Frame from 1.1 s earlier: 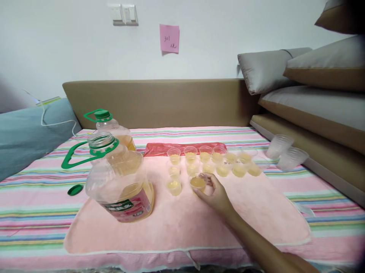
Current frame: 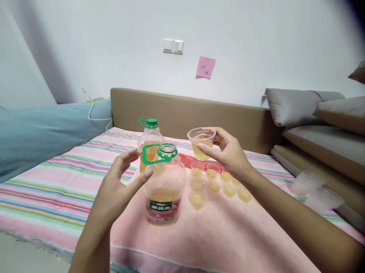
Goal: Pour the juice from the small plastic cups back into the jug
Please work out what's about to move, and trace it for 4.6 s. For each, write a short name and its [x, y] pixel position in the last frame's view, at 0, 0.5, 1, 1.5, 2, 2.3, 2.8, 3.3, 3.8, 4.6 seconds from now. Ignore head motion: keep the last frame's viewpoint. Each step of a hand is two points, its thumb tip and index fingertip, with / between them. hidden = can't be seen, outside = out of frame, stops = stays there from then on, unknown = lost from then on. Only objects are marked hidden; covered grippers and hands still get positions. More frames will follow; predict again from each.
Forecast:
small clear plastic cup: [202, 143] [187, 138] [186, 137] [184, 137] [184, 136] [185, 136] [185, 135] [185, 133] [184, 131] [175, 128]
left hand: [152, 167]/[139, 151] [164, 169]/[158, 158] [164, 170]/[160, 162] stops
right hand: [196, 145]/[202, 132] [184, 146]/[187, 130] [185, 147]/[184, 129] [186, 147]/[181, 129] [187, 147]/[181, 128] [187, 147]/[181, 130] [186, 147]/[179, 129] [184, 147]/[175, 128] [185, 144]/[174, 125] [179, 138]/[159, 122]

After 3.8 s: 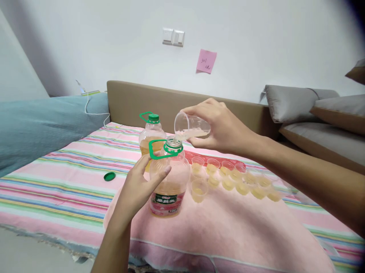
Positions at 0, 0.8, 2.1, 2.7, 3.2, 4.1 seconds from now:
small clear plastic cup: [191, 126] [183, 123] [178, 118] stops
right hand: [190, 139]/[179, 120] [184, 134]/[165, 117] [180, 125]/[157, 131] [178, 125]/[159, 130] [179, 127]/[159, 128] [181, 120]/[164, 127]

